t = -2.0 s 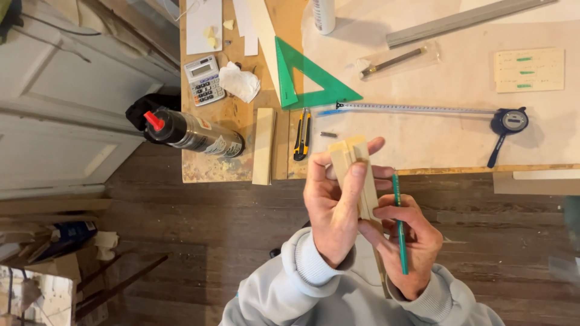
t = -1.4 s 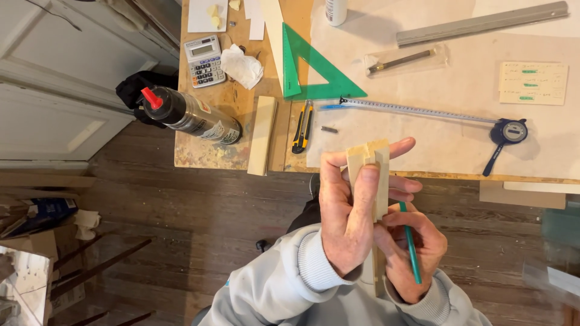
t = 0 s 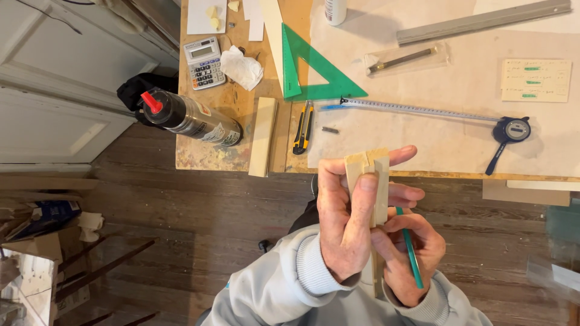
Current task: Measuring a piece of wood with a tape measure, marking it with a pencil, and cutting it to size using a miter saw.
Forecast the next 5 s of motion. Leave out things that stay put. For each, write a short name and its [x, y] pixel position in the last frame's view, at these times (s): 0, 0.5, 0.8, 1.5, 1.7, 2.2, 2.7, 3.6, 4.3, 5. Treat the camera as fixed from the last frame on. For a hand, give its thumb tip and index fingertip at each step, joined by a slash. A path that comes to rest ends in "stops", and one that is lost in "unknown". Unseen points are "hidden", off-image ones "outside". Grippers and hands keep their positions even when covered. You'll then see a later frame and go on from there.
green pencil: [410, 247] [409, 250] [407, 250] [407, 253] [408, 253] [406, 249] [465, 193] [457, 191] [454, 145] [423, 184]
long thin wooden strip: [375, 226] [375, 228] [374, 228] [375, 228] [375, 228] [373, 227] [379, 227] [384, 230] [391, 229] [366, 185]
short flat wooden slat: [372, 187] [371, 190] [368, 190] [368, 190] [369, 189] [364, 188] [367, 178] [382, 181] [385, 181] [329, 135]
left hand: [368, 182]/[363, 172] [365, 185]/[362, 175] [365, 184]/[360, 173] [364, 182]/[358, 173] [365, 183]/[358, 173] [365, 181]/[358, 173] [370, 171]/[366, 162] [389, 182]/[384, 171] [392, 183]/[387, 174] [307, 88]/[313, 93]
right hand: [372, 239]/[387, 232] [373, 241]/[387, 234] [372, 241]/[385, 232] [373, 239]/[385, 238] [373, 238]/[386, 237] [369, 239]/[383, 227] [430, 192]/[424, 182] [400, 185]/[411, 192] [397, 177]/[410, 142] [394, 194]/[384, 159]

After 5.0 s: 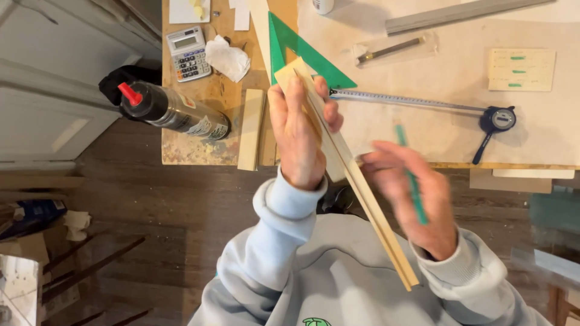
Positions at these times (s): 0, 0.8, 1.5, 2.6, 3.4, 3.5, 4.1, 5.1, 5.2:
green pencil: [411, 175] [386, 137] [375, 143] [388, 160] [381, 199] [378, 198] [371, 195] [382, 172] [355, 165]
long thin wooden strip: [355, 177] [358, 127] [354, 130] [354, 143] [331, 131] [329, 129] [329, 132] [316, 172] [305, 172]
short flat wooden slat: [317, 127] [323, 86] [319, 92] [317, 110] [276, 98] [275, 97] [275, 100] [311, 144] [297, 146]
left hand: [294, 78]/[300, 84] [312, 58]/[303, 62] [299, 66]/[293, 74] [312, 106]/[313, 58] [257, 87]/[252, 49] [256, 87]/[248, 48] [254, 90]/[249, 51] [299, 140]/[307, 111] [294, 152]/[291, 122]
right hand: [383, 185]/[373, 150] [345, 154]/[363, 133] [342, 154]/[352, 136] [352, 174]/[364, 156] [370, 188]/[363, 165] [366, 187]/[362, 166] [355, 182]/[354, 167] [342, 177]/[338, 165] [314, 186]/[317, 167]

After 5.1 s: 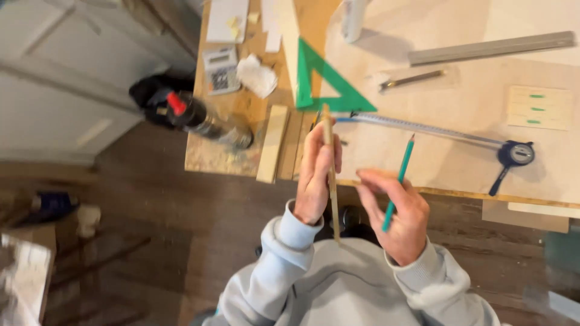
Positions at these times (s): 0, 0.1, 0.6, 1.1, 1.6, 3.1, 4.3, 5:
green pencil: [399, 183] [372, 174] [210, 254] [68, 320] [31, 235] [13, 266] [8, 240] [8, 237]
long thin wooden strip: [332, 177] [321, 176] [203, 280] outside outside [34, 289] [15, 291] [18, 291]
short flat wooden slat: [329, 149] [312, 151] [156, 293] outside [7, 267] [23, 239] stops
left hand: [319, 144]/[328, 117] [312, 155]/[311, 125] [177, 279]/[164, 256] outside/[72, 319] outside [49, 298]/[41, 294] [24, 301]/[13, 299] [33, 300]/[21, 295]
right hand: [357, 184]/[355, 172] [329, 190]/[334, 172] [202, 281]/[188, 275] outside [47, 252]/[40, 247] [26, 278]/[20, 281] [16, 253]/[9, 254] [13, 250]/[8, 249]

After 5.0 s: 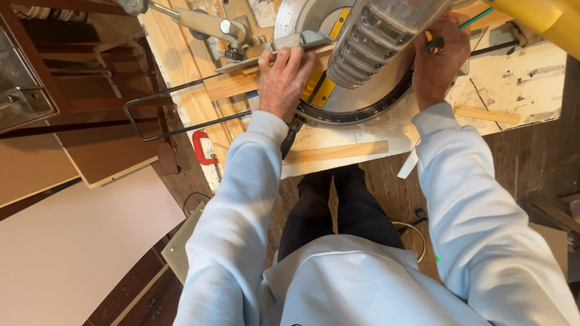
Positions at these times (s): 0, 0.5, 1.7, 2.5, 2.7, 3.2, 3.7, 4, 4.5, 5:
green pencil: [460, 27] [462, 29] [456, 24] [428, 49] [440, 38] [439, 33] [445, 30] [450, 27] [448, 28] [436, 24]
long thin wooden strip: [322, 50] [325, 47] [325, 48] [327, 50] [327, 52] [323, 52] [318, 55] [320, 52] [316, 52] [308, 54]
left hand: [298, 66]/[312, 50] [306, 56]/[309, 51] [304, 52]/[306, 48] [307, 56]/[309, 50] [308, 60]/[306, 61] [304, 60]/[303, 60] [304, 61]/[299, 61] [299, 56]/[297, 60] [296, 55]/[298, 52] [301, 59]/[302, 53]
right hand: [417, 31]/[426, 28] [420, 31]/[428, 27] [420, 39]/[423, 23] [419, 35]/[421, 25] [414, 39]/[418, 24] [414, 40]/[416, 27] [416, 44]/[413, 32] [412, 37]/[416, 25] [410, 35]/[418, 23] [408, 34]/[416, 30]

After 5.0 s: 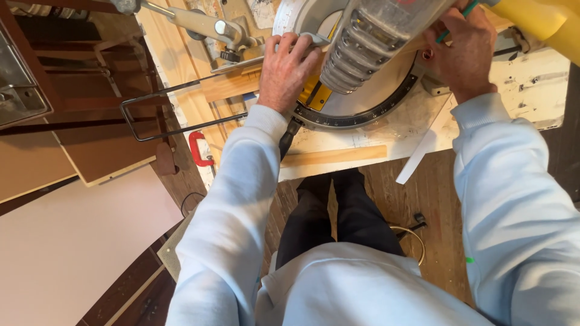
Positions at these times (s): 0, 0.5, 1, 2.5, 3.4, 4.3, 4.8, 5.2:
green pencil: [458, 20] [468, 22] [518, 147] [478, 138] [476, 133] [514, 87] [515, 79] [514, 92]
long thin wooden strip: [322, 50] [314, 50] [304, 52] [330, 48] [313, 57] [354, 108] [328, 116] [339, 110]
left hand: [314, 54]/[317, 48] [313, 50]/[317, 45] [316, 47]/[321, 40] [339, 49]/[348, 39] [332, 49]/[337, 46] [348, 108]/[348, 102] [336, 120]/[337, 110] [329, 115]/[334, 105]
right hand: [428, 30]/[436, 27] [435, 38]/[447, 13] [489, 156]/[477, 146] [449, 152]/[443, 133] [447, 143]/[441, 132] [492, 107]/[496, 97] [505, 105]/[507, 93] [510, 115]/[515, 101]

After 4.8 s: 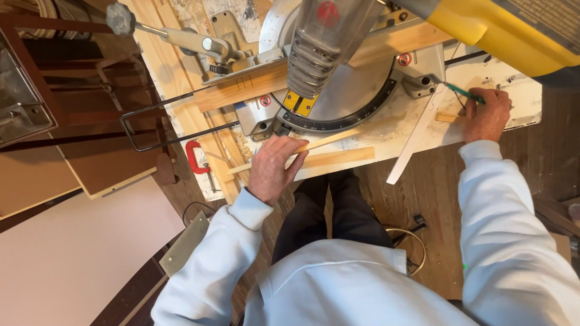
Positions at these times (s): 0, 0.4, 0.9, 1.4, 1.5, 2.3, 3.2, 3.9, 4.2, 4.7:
green pencil: [463, 92] [463, 106] [417, 149] [346, 214] stops
long thin wooden strip: [297, 150] [306, 143] [294, 170] [284, 246] [262, 241] [230, 259] [209, 213] [222, 216] [216, 200] [206, 183]
crumpled clear plastic wrapper: hidden hidden hidden [344, 265] [315, 256] [314, 200] [177, 231] stops
small wooden offcut block: hidden hidden hidden hidden hidden [316, 147] [340, 154] [332, 151] [349, 164] [336, 195]
left hand: [305, 153]/[305, 144] [298, 149]/[301, 139] [284, 174]/[284, 169] [282, 251]/[274, 244] [262, 247]/[261, 241] [228, 269]/[230, 252] [226, 230]/[217, 222] [235, 235]/[230, 228] [224, 216]/[229, 209] [229, 202]/[216, 199]
right hand: [472, 105]/[470, 93] [477, 114]/[479, 101] [416, 138]/[414, 128] [363, 212]/[365, 207] [335, 209]/[329, 208] [357, 169]/[365, 164] [323, 160]/[346, 147] [336, 162]/[351, 147] [308, 182]/[313, 177] [336, 198]/[348, 192]

